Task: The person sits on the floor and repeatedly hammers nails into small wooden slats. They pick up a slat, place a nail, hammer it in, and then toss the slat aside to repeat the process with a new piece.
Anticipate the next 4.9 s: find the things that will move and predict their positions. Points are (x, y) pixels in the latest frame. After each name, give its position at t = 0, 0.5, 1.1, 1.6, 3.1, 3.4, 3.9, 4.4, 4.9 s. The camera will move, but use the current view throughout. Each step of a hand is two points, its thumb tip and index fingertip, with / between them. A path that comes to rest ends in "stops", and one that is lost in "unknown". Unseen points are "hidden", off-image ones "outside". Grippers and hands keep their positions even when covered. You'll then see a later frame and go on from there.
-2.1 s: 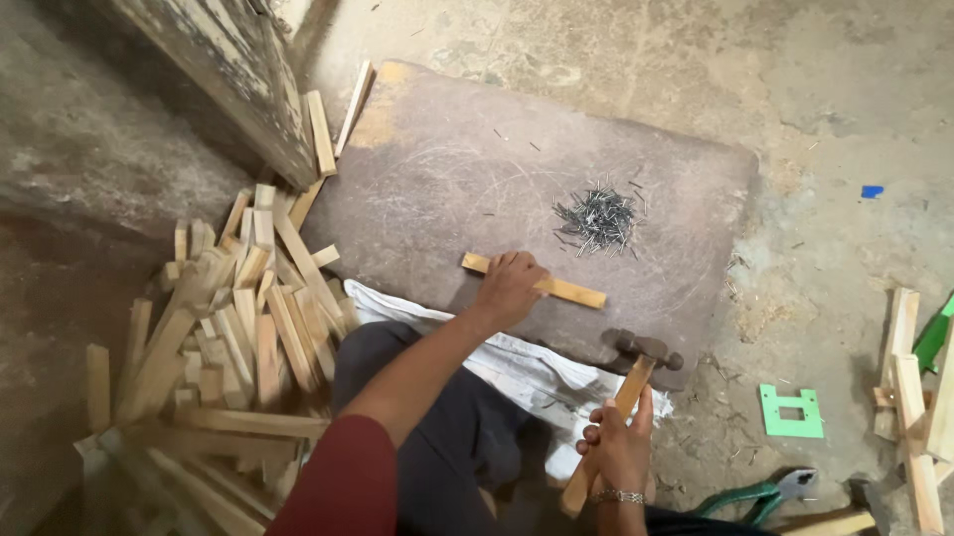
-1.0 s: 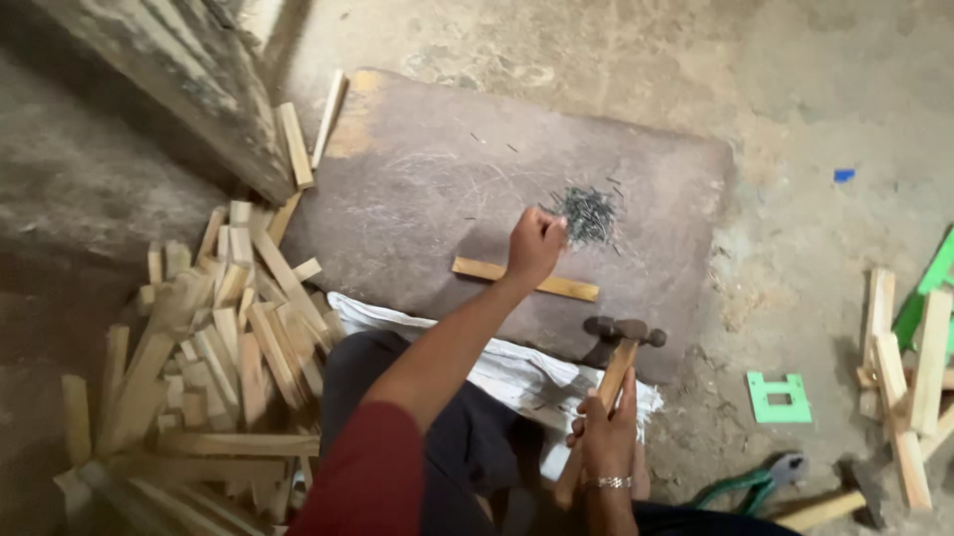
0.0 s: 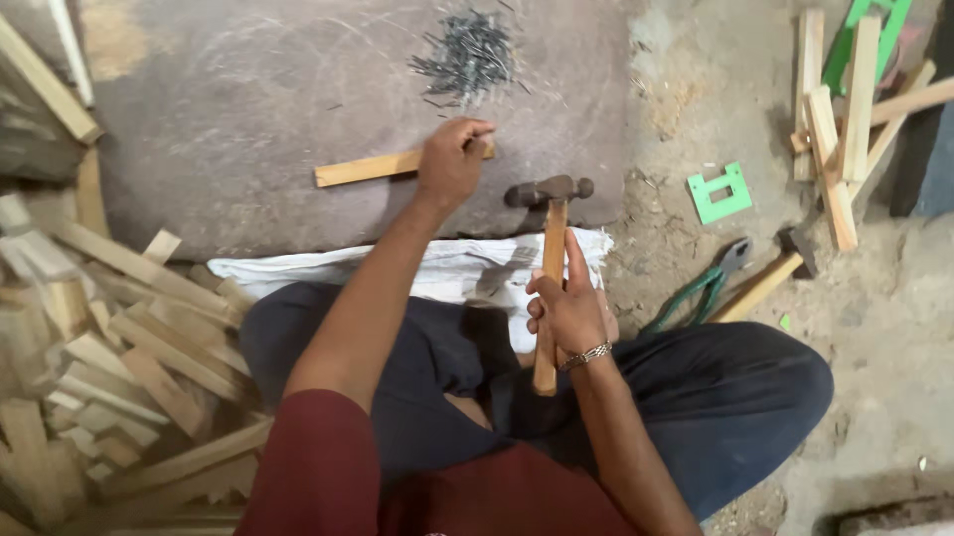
ball-peen hammer with wooden handle: (553, 261) (549, 263) (514, 184) (516, 190) (537, 269) (530, 272) (524, 262) (543, 268) (542, 261)
yellowish wooden slat: (404, 162) (403, 159) (389, 164) (390, 163) hidden hidden hidden (804, 145) (804, 145)
pale pinkish wooden slat: hidden hidden hidden hidden hidden hidden (146, 341) (344, 175) (418, 158)
left hand: (485, 140)/(489, 131) (482, 144)/(486, 132) (484, 153)/(460, 92) (463, 154)/(448, 97) (230, 224)/(213, 218) (56, 340)/(42, 357) (107, 341)/(113, 355) (365, 181)/(382, 166) (451, 124)/(445, 126)
right hand: (536, 280)/(569, 233) (533, 278)/(566, 237) (505, 225)/(519, 165) (507, 229)/(523, 178) (539, 272)/(525, 275) (514, 281)/(538, 237) (528, 278)/(541, 238) (528, 281)/(558, 242) (523, 271)/(557, 234)

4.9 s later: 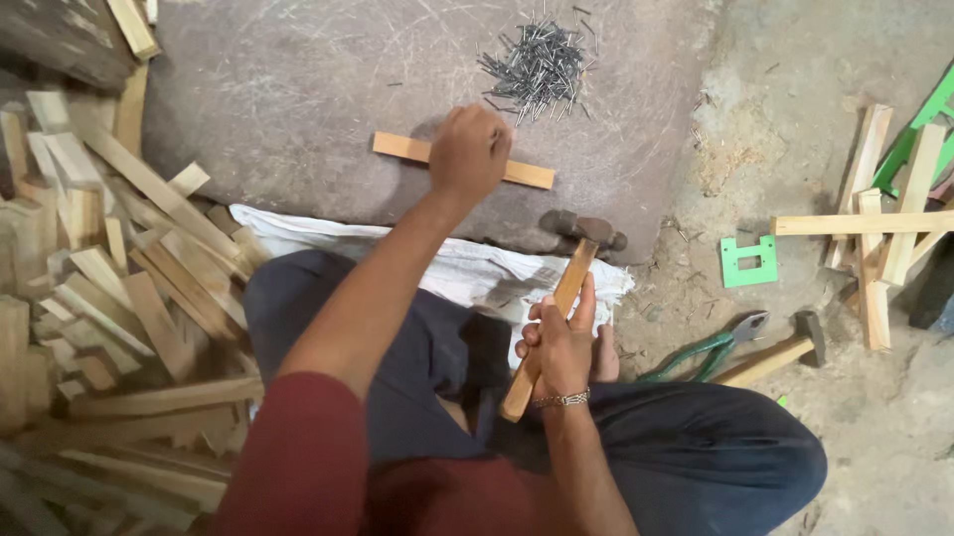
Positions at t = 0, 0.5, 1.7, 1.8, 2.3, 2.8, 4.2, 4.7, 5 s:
ball-peen hammer with wooden handle: (566, 293) (552, 295) (556, 291) (558, 298) (558, 298) (601, 247) (557, 309) (565, 305) (569, 303)
left hand: (507, 135)/(500, 136) (505, 110)/(500, 104) (532, 181)/(533, 172) (540, 171)/(543, 165) (544, 175)/(548, 169) (540, 186)/(540, 143) (550, 174)/(576, 146) (406, 163)/(381, 138) (478, 181)/(478, 156)
right hand: (546, 299)/(587, 270) (532, 303)/(570, 271) (539, 300)/(580, 266) (542, 302)/(582, 270) (542, 306)/(583, 273) (564, 290)/(611, 253) (538, 315)/(577, 275) (546, 318)/(591, 279) (551, 313)/(596, 275)

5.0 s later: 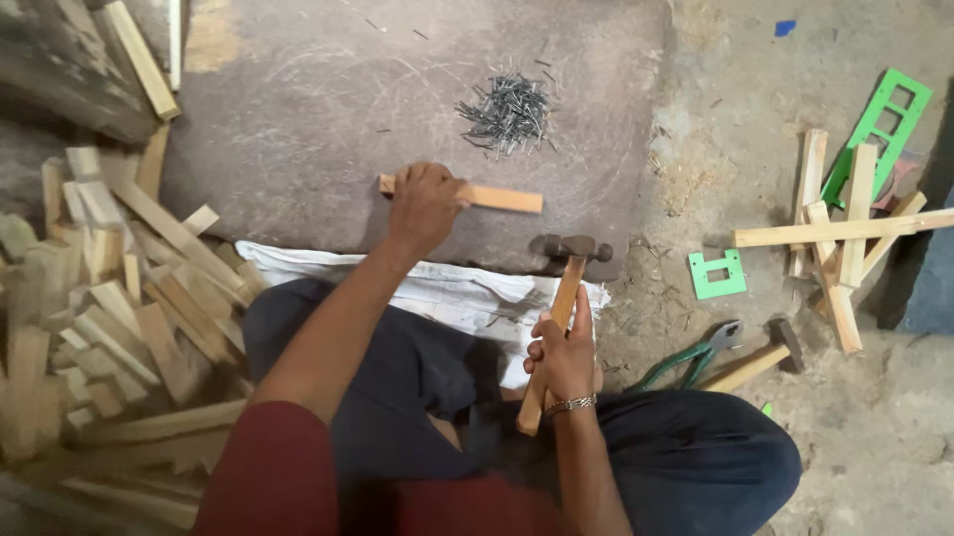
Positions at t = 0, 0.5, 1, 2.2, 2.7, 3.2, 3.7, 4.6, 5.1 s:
ball-peen hammer with wooden handle: (559, 313) (557, 306) (564, 291) (549, 306) (545, 222) (551, 232) (533, 330) (522, 316) (518, 321)
pale pinkish wooden slat: (461, 194) (459, 194) (459, 194) (424, 194) (420, 191) (427, 196) (420, 197) hidden hidden
left hand: (467, 209)/(465, 187) (507, 136)/(499, 127) (482, 145)/(482, 140) (500, 192)/(502, 185) (500, 197)/(490, 149) (489, 196)/(478, 142) (472, 199)/(477, 164) (532, 227)/(521, 195) (210, 323)/(166, 336)
right hand: (543, 322)/(582, 285) (540, 315)/(579, 281) (542, 302)/(585, 261) (529, 322)/(569, 282) (520, 272)/(548, 227) (521, 268)/(548, 226) (512, 342)/(552, 300) (508, 324)/(540, 291) (506, 327)/(536, 290)

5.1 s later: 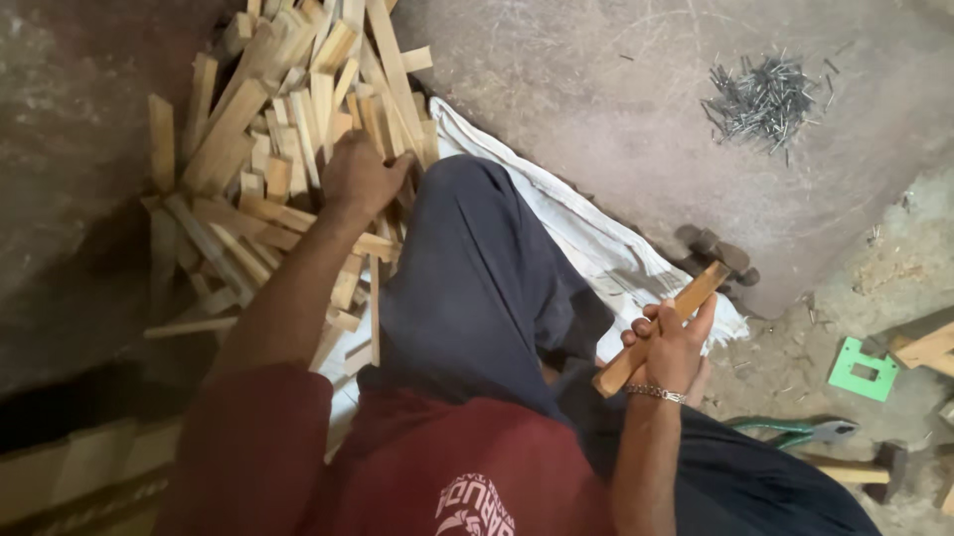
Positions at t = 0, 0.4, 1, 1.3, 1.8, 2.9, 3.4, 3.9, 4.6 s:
ball-peen hammer with wooden handle: (680, 308) (684, 325) (707, 319) (710, 311) (711, 307) (712, 314) (711, 312) (724, 299) (819, 233)
orange-brown wooden slat: (376, 149) (368, 87) (668, 164) (668, 162) (668, 162) (647, 147) stops
left hand: (411, 162)/(372, 155) (361, 85)/(363, 79) (693, 195)/(708, 171) (734, 133)/(733, 121) (754, 103)/(751, 102) (738, 178)/(754, 171) (743, 175)/(748, 171) (740, 181)/(757, 166) (721, 179)/(755, 116)
right hand: (669, 307)/(714, 289) (678, 319)/(716, 304) (695, 314)/(745, 309) (695, 305)/(746, 305) (686, 307)/(747, 303) (694, 313)/(745, 302) (691, 311)/(739, 304) (689, 302)/(759, 285) (744, 266)/(819, 244)

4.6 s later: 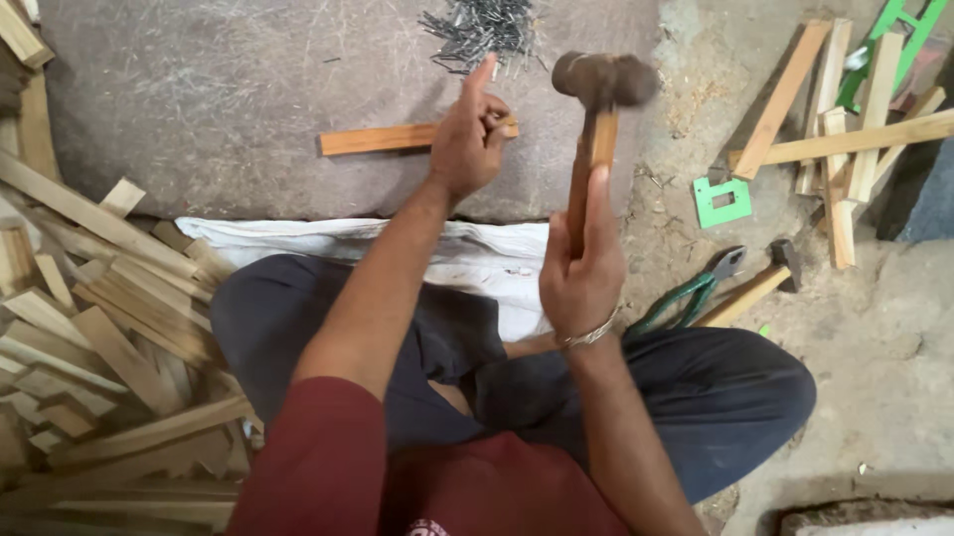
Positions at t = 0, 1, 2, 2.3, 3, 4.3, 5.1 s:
ball-peen hammer with wooden handle: (593, 164) (607, 241) (564, 252) (559, 254) (568, 259) (559, 253) (558, 169)
orange-brown wooden slat: (417, 136) (503, 32) (446, 125) (446, 125) (446, 125) (439, 134) (427, 134)
left hand: (498, 126)/(486, 58) (511, 71)/(500, 17) (464, 67)/(460, 54) (475, 43)/(467, 35) (488, 116)/(492, 102) (521, 126)/(516, 119) (522, 134)/(505, 59)
right hand: (556, 221)/(598, 180) (588, 254)/(637, 215) (552, 260)/(587, 224) (548, 257)/(581, 221) (550, 258)/(585, 212) (541, 266)/(577, 227) (544, 219)/(572, 161)

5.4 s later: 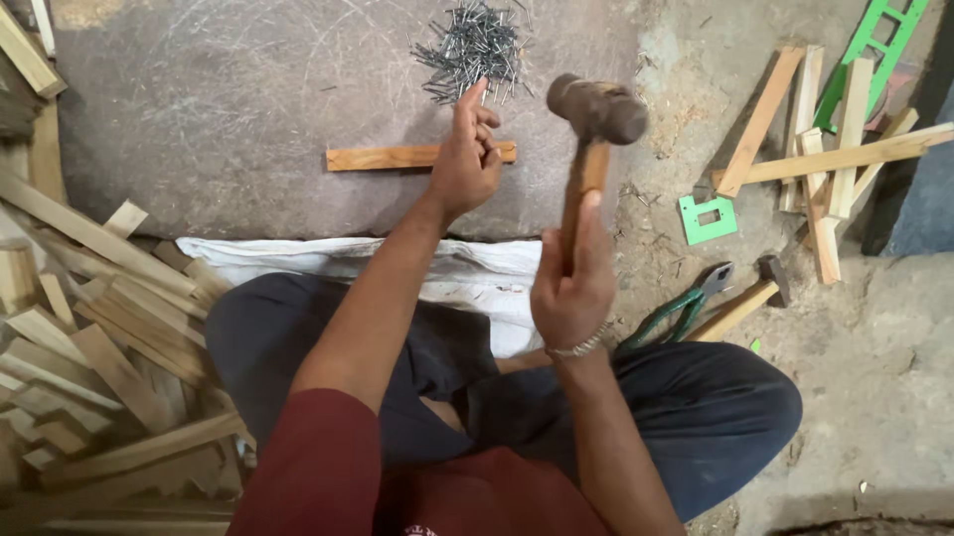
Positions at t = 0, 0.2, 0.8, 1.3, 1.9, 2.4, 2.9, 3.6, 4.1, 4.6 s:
ball-peen hammer with wooden handle: (586, 186) (540, 193) (544, 283) (524, 336) (528, 282) (537, 281) (534, 274) (532, 269) (518, 267) (515, 286)
orange-brown wooden slat: (420, 155) (417, 156) (417, 153) (725, 138) (755, 120) (781, 104) stops
tan grained wooden slat: hidden hidden hidden hidden (54, 385) (164, 132) (414, 163) (409, 127) (393, 159) (393, 159)
left hand: (495, 152)/(480, 83) (487, 146)/(477, 84) (413, 158)/(421, 144) (703, 190)/(696, 136) (172, 351)/(134, 370) (188, 180)/(167, 154) (416, 172)/(425, 158) (428, 141)/(421, 121) (452, 76)/(451, 72) (430, 56)/(428, 40)
right hand: (545, 234)/(583, 191) (528, 238)/(552, 186) (527, 291)/(564, 252) (520, 299)/(552, 256) (516, 288)/(546, 248) (523, 289)/(558, 247) (524, 277)/(556, 241) (515, 278)/(550, 238) (498, 287)/(535, 262) (503, 291)/(503, 284)

